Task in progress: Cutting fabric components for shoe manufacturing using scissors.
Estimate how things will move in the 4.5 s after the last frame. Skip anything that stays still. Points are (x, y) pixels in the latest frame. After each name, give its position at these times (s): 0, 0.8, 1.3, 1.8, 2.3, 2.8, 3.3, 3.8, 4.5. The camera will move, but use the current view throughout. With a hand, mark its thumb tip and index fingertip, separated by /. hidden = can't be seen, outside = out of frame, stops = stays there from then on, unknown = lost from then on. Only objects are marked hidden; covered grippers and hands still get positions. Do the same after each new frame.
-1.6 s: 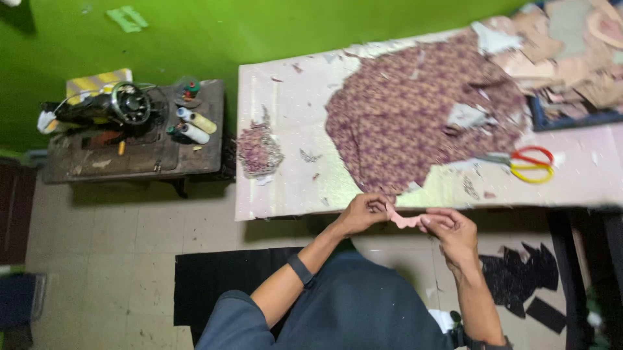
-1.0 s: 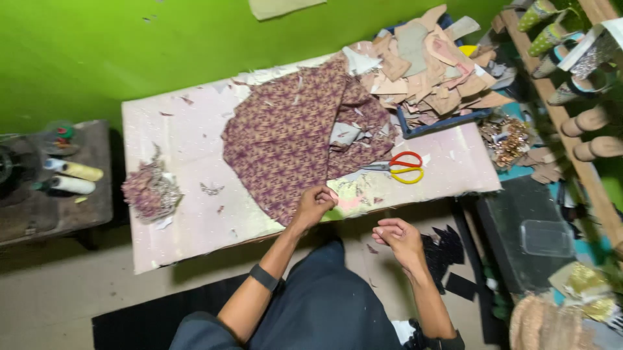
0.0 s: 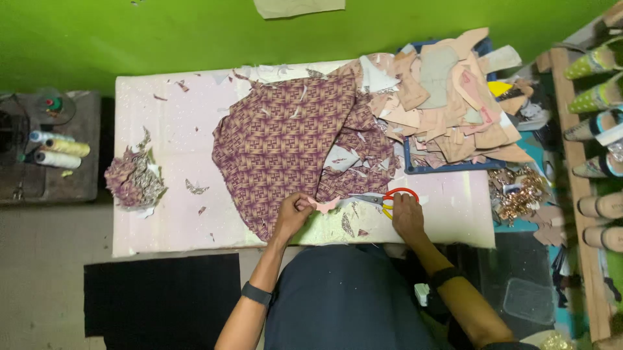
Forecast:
small pink scalloped pattern template: (324, 206) (302, 195) (332, 201) hidden hidden hidden hidden hidden hidden
scissors with red and yellow handles: (384, 201) (390, 202) (336, 181) (351, 168) (341, 169) (308, 166) (281, 158) (307, 117) (232, 159)
purple and gold weave-patterned fabric: (300, 151) (300, 151) (300, 151) (294, 145) (298, 147) (282, 148) (283, 149) (267, 148) (243, 164)
left hand: (314, 207)/(313, 202) (293, 199)/(289, 198) (313, 210)/(310, 201) (298, 201)/(304, 190) (305, 215)/(315, 206) (266, 144)/(269, 135) (272, 145)/(271, 139) (294, 168)/(279, 149) (234, 137)/(238, 127)
right hand: (397, 205)/(396, 199) (397, 218)/(406, 213) (339, 197)/(347, 192) (357, 194)/(360, 179) (350, 194)/(352, 179) (310, 192)/(321, 172) (282, 179)/(289, 161) (302, 130)/(318, 125) (256, 175)/(270, 127)

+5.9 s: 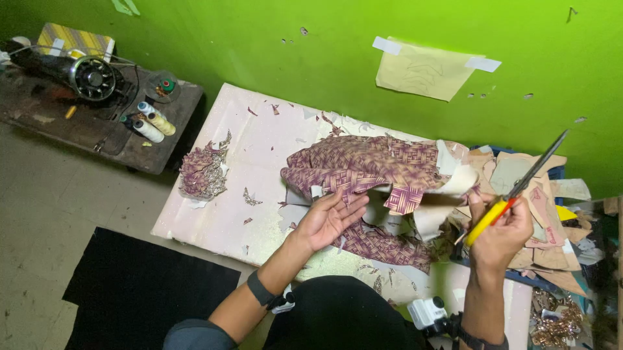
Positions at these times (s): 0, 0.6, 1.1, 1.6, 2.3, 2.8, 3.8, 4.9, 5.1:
small pink scalloped pattern template: hidden hidden hidden hidden hidden (406, 231) (374, 220) (376, 206) (377, 208)
scissors with red and yellow handles: (509, 197) (493, 231) (470, 227) (467, 241) (491, 232) (451, 190) (402, 208) (405, 211) (432, 203)
left hand: (335, 186)/(351, 188) (360, 211)/(370, 217) (339, 185)/(351, 184) (351, 193)/(371, 221) (357, 210)/(360, 205) (373, 218)/(380, 213) (355, 208)/(371, 210) (366, 203)/(369, 197) (370, 206)/(371, 201)
right hand: (472, 195)/(488, 199) (464, 230)/(478, 232) (449, 231)/(457, 231) (444, 247)/(452, 245) (465, 242)/(481, 240) (422, 218)/(432, 203) (387, 218)/(399, 213) (389, 225)/(390, 223) (399, 212)/(409, 210)

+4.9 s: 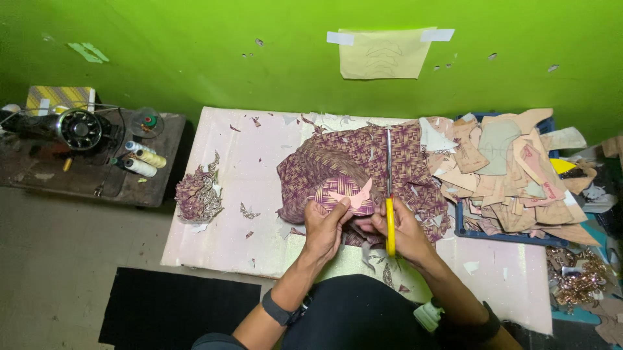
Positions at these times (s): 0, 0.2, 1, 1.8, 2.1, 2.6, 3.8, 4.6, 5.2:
small pink scalloped pattern template: (356, 199) (359, 201) (362, 209) (364, 210) (363, 208) (365, 211) (364, 214) (351, 205) (350, 210)
scissors with red and yellow handles: (389, 197) (412, 185) (407, 184) (405, 188) (408, 188) (406, 190) (403, 190) (398, 206) (386, 252)
left hand: (346, 199)/(347, 193) (350, 201)/(350, 196) (356, 209)/(356, 207) (355, 211)/(355, 207) (349, 208)/(350, 202) (356, 215)/(359, 213) (350, 215)/(355, 212) (344, 213)/(345, 206) (342, 217)/(346, 214)
right hand: (376, 215)/(378, 213) (381, 201)/(392, 196) (371, 201)/(390, 194) (373, 204)/(388, 196) (374, 202)/(390, 195) (374, 204)/(390, 198) (373, 205)/(390, 199) (390, 218)/(394, 222) (390, 257)/(379, 273)

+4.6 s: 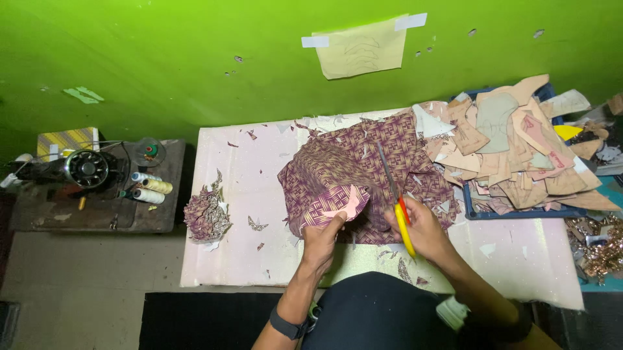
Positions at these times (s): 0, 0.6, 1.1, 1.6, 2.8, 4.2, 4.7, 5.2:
small pink scalloped pattern template: (349, 207) (349, 212) (348, 234) (352, 243) (393, 192) (409, 194) (386, 171) (395, 182)
scissors with red and yellow handles: (397, 202) (390, 251) (387, 270) (385, 278) (491, 244) (472, 146) (450, 211) (432, 208)
purple and gold weave-patterned fabric: (358, 178) (359, 182) (363, 190) (365, 195) (359, 195) (384, 180) (374, 179) (381, 177)
left hand: (343, 216)/(345, 209) (342, 221)/(346, 217) (342, 242)/(341, 234) (344, 250)/(343, 242) (382, 205)/(385, 197) (397, 199)/(403, 194) (379, 181)/(385, 181) (392, 192)/(398, 197)
right hand: (391, 216)/(395, 219) (394, 255)/(386, 272) (393, 272)/(385, 294) (392, 286)/(382, 301) (531, 274)/(457, 255) (459, 163)/(469, 154) (451, 220)/(446, 225) (432, 217)/(420, 222)

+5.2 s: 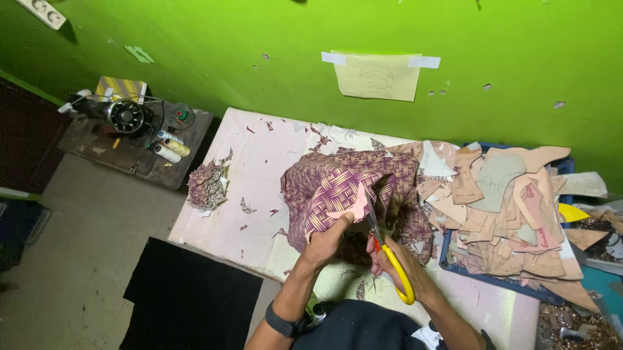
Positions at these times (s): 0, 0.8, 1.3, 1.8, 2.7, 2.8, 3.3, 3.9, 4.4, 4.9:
small pink scalloped pattern template: (357, 208) (360, 212) (363, 220) (358, 224) (359, 234) (360, 235) (348, 243) (338, 257) stops
scissors with red and yellow handles: (382, 242) (387, 245) (390, 248) (393, 251) (396, 254) (394, 255) (397, 262) (405, 267) (407, 259) (411, 256)
purple and gold weave-patterned fabric: (346, 199) (341, 202) (341, 207) (338, 209) (338, 206) (339, 206) (338, 207) stops
left hand: (349, 216)/(357, 222) (351, 221)/(360, 219) (354, 227)/(362, 225) (348, 231)/(357, 224) (347, 239)/(354, 236) (348, 241)/(352, 239) (333, 245)/(336, 242) (324, 255)/(325, 252) (322, 253)/(316, 248) (324, 254)/(310, 245)
right hand: (376, 250)/(369, 251) (387, 256)/(384, 267) (390, 255)/(386, 267) (395, 255)/(395, 275) (406, 262)/(393, 278) (404, 263)/(391, 278) (410, 272)/(407, 286) (416, 282)/(418, 279) (422, 270)/(428, 268) (426, 274)/(416, 266)

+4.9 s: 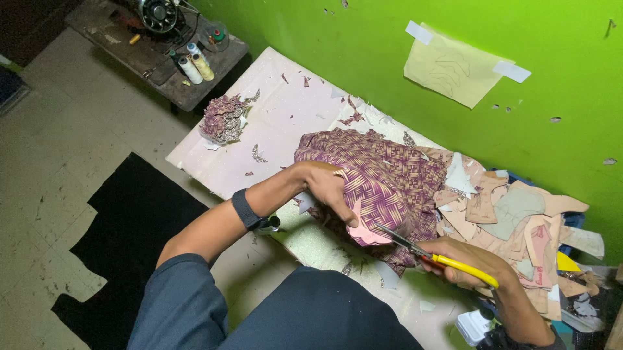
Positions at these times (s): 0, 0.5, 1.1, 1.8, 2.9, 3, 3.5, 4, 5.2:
small pink scalloped pattern template: (361, 231) (361, 231) (362, 231) (367, 231) (391, 222) (392, 220) (401, 215) (393, 229) (356, 257)
scissors with red and yellow handles: (428, 256) (423, 251) (422, 248) (425, 246) (416, 237) (415, 236) (407, 229) (413, 239) (413, 237)
left hand: (351, 227)/(331, 213) (353, 228)/(341, 219) (355, 230)/(355, 224) (356, 227)/(360, 223) (375, 224)/(380, 222) (378, 220)/(383, 219) (387, 217)/(394, 216) (379, 223)/(388, 215) (352, 248)/(336, 234)
right hand: (441, 276)/(429, 266) (447, 270)/(426, 261) (449, 270)/(423, 259) (462, 271)/(435, 257) (440, 257)/(422, 253) (440, 259)/(424, 256) (434, 253)/(408, 254) (443, 260)/(403, 253) (460, 249)/(416, 243)

